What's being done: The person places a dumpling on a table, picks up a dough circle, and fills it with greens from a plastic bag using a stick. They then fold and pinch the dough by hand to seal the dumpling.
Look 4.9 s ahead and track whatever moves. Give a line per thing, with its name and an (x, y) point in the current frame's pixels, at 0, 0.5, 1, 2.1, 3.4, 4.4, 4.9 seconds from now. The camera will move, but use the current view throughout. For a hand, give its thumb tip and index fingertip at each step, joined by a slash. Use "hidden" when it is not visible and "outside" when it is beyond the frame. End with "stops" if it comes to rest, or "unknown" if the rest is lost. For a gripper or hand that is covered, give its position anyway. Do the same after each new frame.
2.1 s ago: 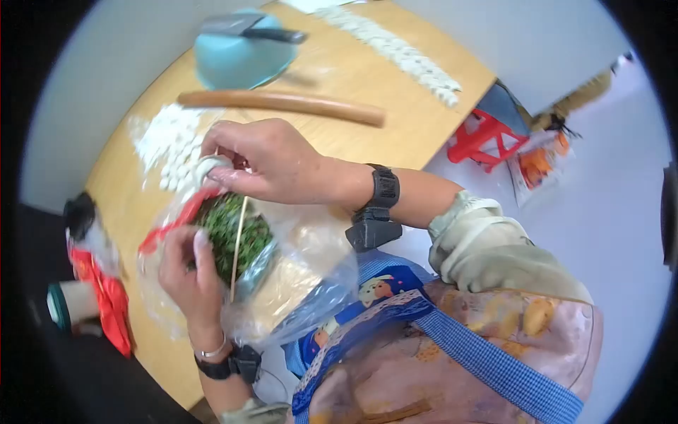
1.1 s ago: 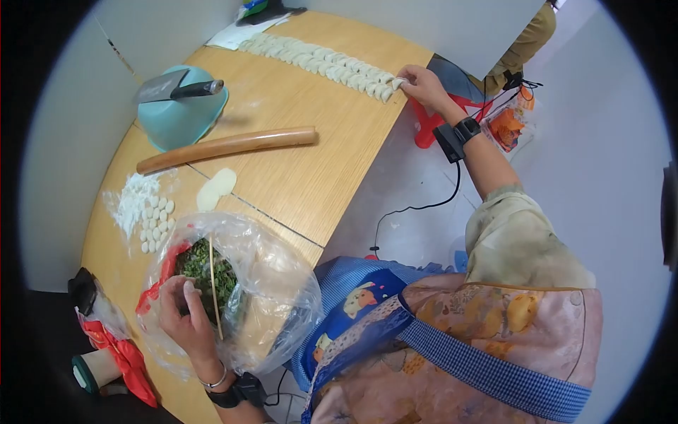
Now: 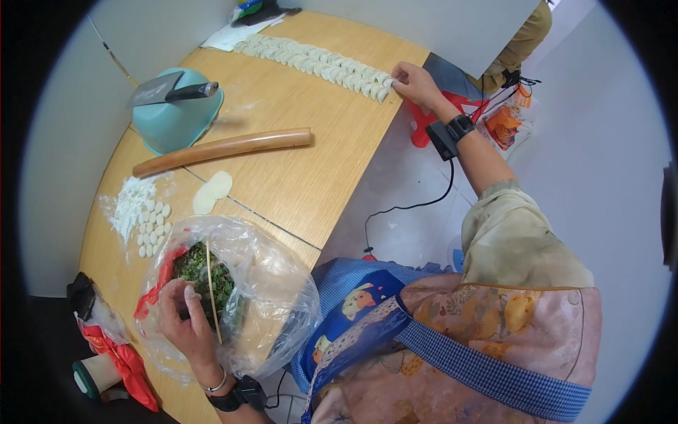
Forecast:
folded white dumpling: (389, 83) (390, 81) hidden (357, 97) stops
round dough wrapper: (206, 199) (206, 199) (206, 199) (206, 199) (211, 192) (217, 187) (212, 182)
left hand: (187, 290)/(182, 281) (187, 290)/(183, 285) (172, 289)/(172, 283) (176, 290)/(177, 285) unknown
right hand: (392, 83)/(394, 78) (396, 82)/(395, 77) (348, 74)/(345, 65) (216, 187)/(213, 177) (203, 188)/(204, 184) (207, 183)/(207, 178) (198, 175)/(199, 168)

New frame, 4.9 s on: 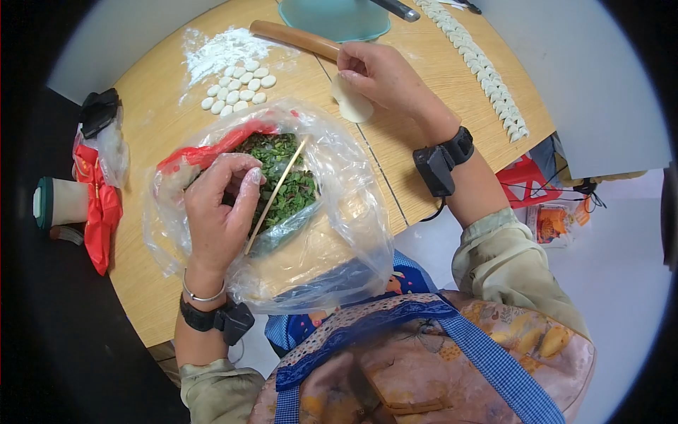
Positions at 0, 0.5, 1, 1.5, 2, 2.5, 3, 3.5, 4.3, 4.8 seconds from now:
round dough wrapper: (345, 90) (345, 99) (343, 97) (351, 95) (357, 104) (353, 74) (348, 92) (351, 94) (359, 74) (359, 61)
right hand: (344, 73)/(350, 69) (353, 91)/(354, 87) (346, 91)/(351, 85) (354, 76)/(355, 75) (360, 94)/(363, 92) (353, 63)/(349, 60) (350, 74)/(348, 71) (365, 92)/(363, 90) (364, 59)/(358, 62) (368, 40)/(361, 39)

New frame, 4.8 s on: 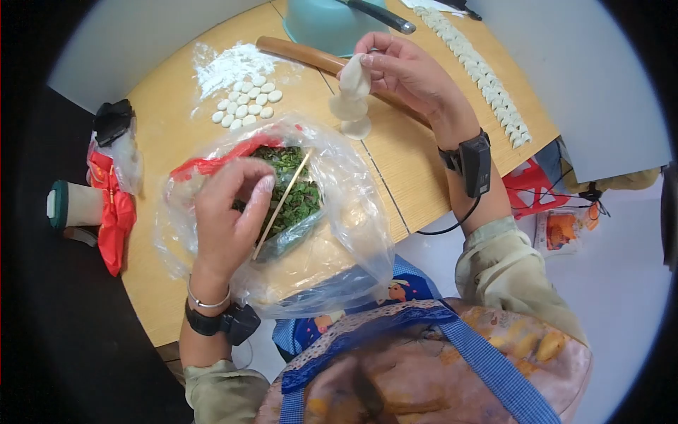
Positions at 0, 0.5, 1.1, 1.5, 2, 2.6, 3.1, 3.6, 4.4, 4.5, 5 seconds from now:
round dough wrapper: (354, 77) (367, 75) (363, 81) (277, 114) (232, 151) (218, 155) (207, 150) (208, 151) (216, 154) (228, 159) (246, 170)
round dough wrapper: (347, 106) (342, 115) (332, 108) stops
pinch of chopped greens: hidden hidden hidden hidden hidden hidden hidden hidden (256, 172) (249, 165) (242, 164)
left hand: (268, 182)/(269, 173) (341, 110)/(341, 106) (347, 73)/(345, 76) (262, 109)/(262, 108) (227, 151)/(229, 137) (210, 158)/(221, 141) (196, 155)/(208, 139) (197, 155)/(210, 138) (203, 156)/(218, 140) (211, 158)/(228, 142) (236, 172)/(255, 148)
right hand: (363, 56)/(356, 55) (376, 51)/(365, 52) (371, 58)/(365, 58) (298, 102)/(286, 93) (242, 147)/(234, 130) (290, 154)/(284, 149) (273, 179)/(264, 166) (262, 177)/(259, 168) (252, 163)/(249, 162) (252, 155)/(248, 153) (254, 165)/(251, 157)

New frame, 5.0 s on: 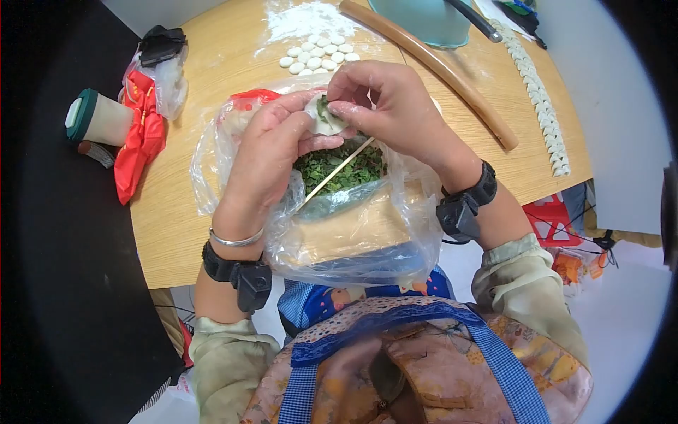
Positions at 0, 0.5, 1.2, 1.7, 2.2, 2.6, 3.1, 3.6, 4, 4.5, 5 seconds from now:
round dough wrapper: (324, 116) (322, 106) (313, 104) (313, 107) (312, 107) (311, 111) (313, 110) (319, 109) (315, 105) (316, 95) (307, 96)
pinch of chopped greens: (323, 108) (323, 104) (314, 98) (311, 97) (313, 101) (313, 104) (311, 105) (314, 104) hidden hidden hidden
left hand: (315, 114)/(338, 97) (312, 112)/(331, 97) (297, 93)/(319, 84) (302, 101)/(319, 92) (302, 100)/(324, 92) (304, 95)/(325, 92) (307, 94)/(333, 95) (321, 103)/(338, 98) (326, 104)/(338, 96) (320, 100)/(334, 87) (314, 97)/(324, 81)
right hand: (337, 112)/(335, 103) (348, 94)/(337, 85) (351, 105)/(342, 95) (335, 108)/(337, 98) (338, 104)/(335, 93) (334, 112)/(333, 102) (336, 103)/(336, 93) (339, 101)/(337, 93) (342, 100)/(343, 91) (347, 106)/(339, 74) (342, 113)/(332, 92)

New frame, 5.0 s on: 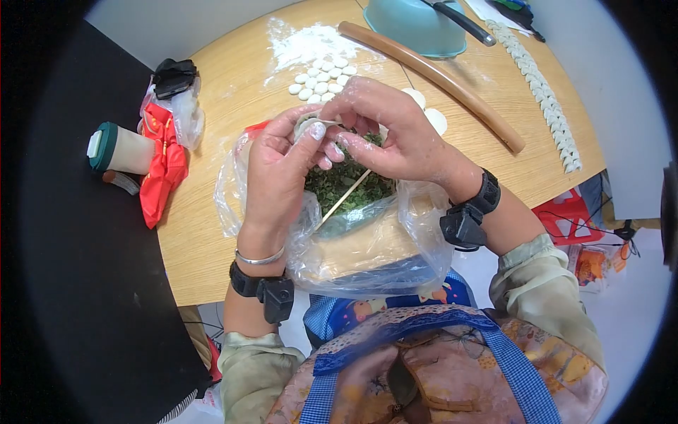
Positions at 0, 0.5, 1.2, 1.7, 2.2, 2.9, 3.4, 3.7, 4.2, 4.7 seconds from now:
round dough wrapper: (312, 126) (312, 122) (315, 123) (319, 128) (318, 131) (328, 133) stops
left hand: (319, 126)/(327, 109) (310, 121)/(321, 107) (310, 124)/(321, 111) (315, 128)/(324, 114) (322, 130)/(330, 117) (329, 135)/(332, 118) (333, 136)/(332, 118) (331, 137)/(328, 117) (335, 144)/(328, 118) (335, 140)/(319, 120)
right hand: (345, 140)/(334, 121) (347, 139)/(341, 115) (337, 135)/(350, 129) (340, 141)/(358, 128) (341, 142)/(356, 131) (346, 137)/(352, 129) (346, 130)/(352, 118) stops

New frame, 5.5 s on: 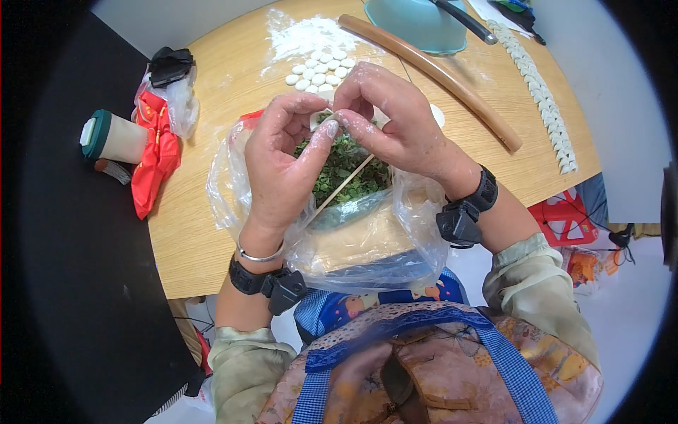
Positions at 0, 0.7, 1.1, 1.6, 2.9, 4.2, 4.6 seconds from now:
left hand: (331, 129)/(320, 101) (318, 123)/(323, 111) (323, 123)/(323, 110) (314, 117)/(321, 112) (322, 125)/(321, 113) stops

